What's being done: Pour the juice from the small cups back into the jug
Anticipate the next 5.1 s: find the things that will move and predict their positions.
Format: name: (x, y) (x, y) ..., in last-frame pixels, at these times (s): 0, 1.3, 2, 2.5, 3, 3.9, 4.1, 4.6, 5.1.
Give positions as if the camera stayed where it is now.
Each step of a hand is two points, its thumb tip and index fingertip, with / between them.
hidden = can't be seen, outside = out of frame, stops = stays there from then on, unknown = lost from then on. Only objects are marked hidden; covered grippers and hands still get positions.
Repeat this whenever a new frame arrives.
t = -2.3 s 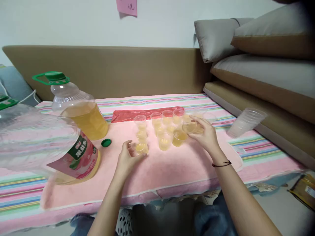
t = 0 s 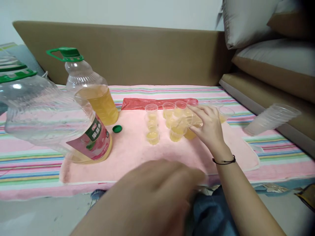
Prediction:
clear plastic cup: (185, 122) (198, 117) outside (276, 111) (277, 115) stops
clear plastic cup: (153, 134) (153, 134) (153, 134) (153, 134) (153, 134) (157, 128) (162, 124) (167, 122) (168, 122)
left hand: (183, 196)/(196, 188) (143, 147)/(141, 134) unknown
right hand: (193, 122)/(188, 107) (193, 122)/(200, 110) (314, 86)/outside (281, 104)/(302, 100) unknown

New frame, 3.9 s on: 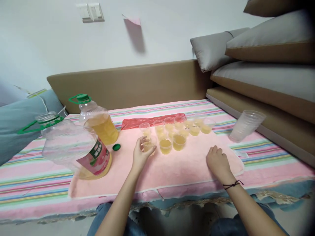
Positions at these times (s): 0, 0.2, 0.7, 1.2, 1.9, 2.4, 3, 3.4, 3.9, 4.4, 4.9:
clear plastic cup: (147, 144) (151, 141) (155, 138) (156, 138) (157, 138) (157, 138) (139, 134) (135, 133) (141, 132) (133, 132) (167, 149)
left hand: (155, 146)/(147, 138) (159, 144)/(151, 134) (158, 143)/(157, 129) (157, 144)/(158, 129) (156, 143)/(159, 128) (157, 142)/(159, 128) (145, 135)/(137, 127) (137, 137)/(135, 125) (136, 132)/(145, 126) (137, 135)/(133, 125) (170, 158)/(164, 144)
right hand: (214, 153)/(213, 149) (214, 154)/(213, 148) (214, 155)/(213, 149) (215, 154)/(214, 149) (215, 153)/(214, 150) (215, 153)/(214, 151) (215, 153)/(214, 152) (215, 153)/(214, 153) (215, 153)/(214, 154) (215, 154)/(213, 154) (183, 158)/(179, 136)

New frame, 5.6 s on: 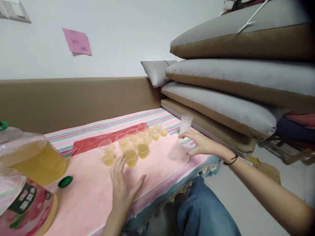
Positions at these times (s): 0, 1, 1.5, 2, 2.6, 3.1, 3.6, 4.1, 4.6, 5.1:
clear plastic cup: (180, 149) (195, 135) (194, 139) stops
clear plastic cup: (108, 158) (108, 158) (108, 158) (108, 158) (105, 160) (112, 151) (116, 148) (119, 147) (122, 144) (113, 147)
left hand: (142, 173)/(126, 157) (112, 168)/(91, 158) (102, 170)/(83, 167) (112, 165)/(97, 158) (112, 158)/(103, 156) (117, 153)/(112, 142) (115, 153)/(115, 139) (115, 151)/(121, 138) (117, 145)/(128, 138) (121, 148)/(111, 139)
right hand: (187, 152)/(178, 140) (195, 136)/(194, 130) (180, 164)/(177, 156) (177, 157)/(176, 155) (162, 135)/(167, 130) stops

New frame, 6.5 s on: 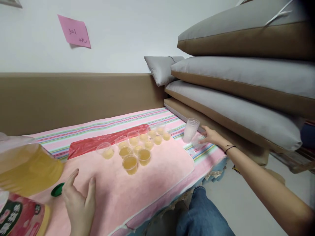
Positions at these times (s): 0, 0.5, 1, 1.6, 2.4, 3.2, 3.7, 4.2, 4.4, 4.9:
clear plastic cup: (167, 134) (167, 134) (167, 133) (168, 132) (158, 132) (183, 136) (201, 136) (200, 139) (198, 142) (198, 142)
left hand: (94, 177)/(77, 168) (97, 168)/(84, 161) (101, 170)/(91, 165) (105, 169)/(97, 164) (107, 168)/(99, 164) (107, 169)/(100, 163) (111, 167)/(102, 162) (111, 167)/(102, 162) (111, 168)/(101, 162) (111, 169)/(101, 164)
right hand: (199, 141)/(201, 125) (187, 136)/(189, 130) unknown

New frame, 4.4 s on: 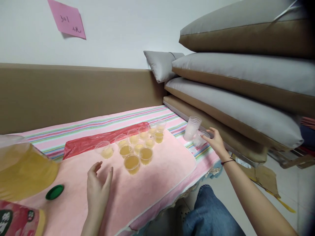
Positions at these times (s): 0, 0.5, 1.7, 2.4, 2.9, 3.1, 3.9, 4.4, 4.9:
right hand: (202, 135)/(210, 128) (160, 143)/(164, 133) (158, 138)/(159, 129) (160, 136)/(156, 127) (159, 136)/(155, 127) (160, 136)/(155, 126) (158, 136)/(152, 127) (156, 134)/(147, 133) (158, 137)/(163, 129)

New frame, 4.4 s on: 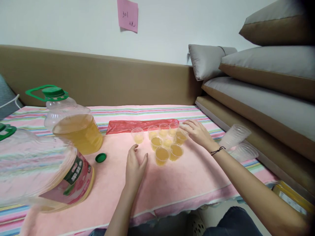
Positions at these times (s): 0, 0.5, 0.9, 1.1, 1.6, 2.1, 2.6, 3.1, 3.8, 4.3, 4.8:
clear plastic cup: (187, 130) (196, 133) (264, 135) (263, 140) (243, 148) (246, 151) stops
right hand: (189, 130)/(179, 127) (192, 135)/(197, 128) (252, 139)/(261, 134) (259, 142)/(266, 141) (248, 143)/(257, 139) (247, 142)/(256, 138) (180, 140)/(182, 132) (177, 140)/(180, 132) (180, 138)/(183, 129) (178, 139)/(180, 128) (179, 138)/(178, 127)

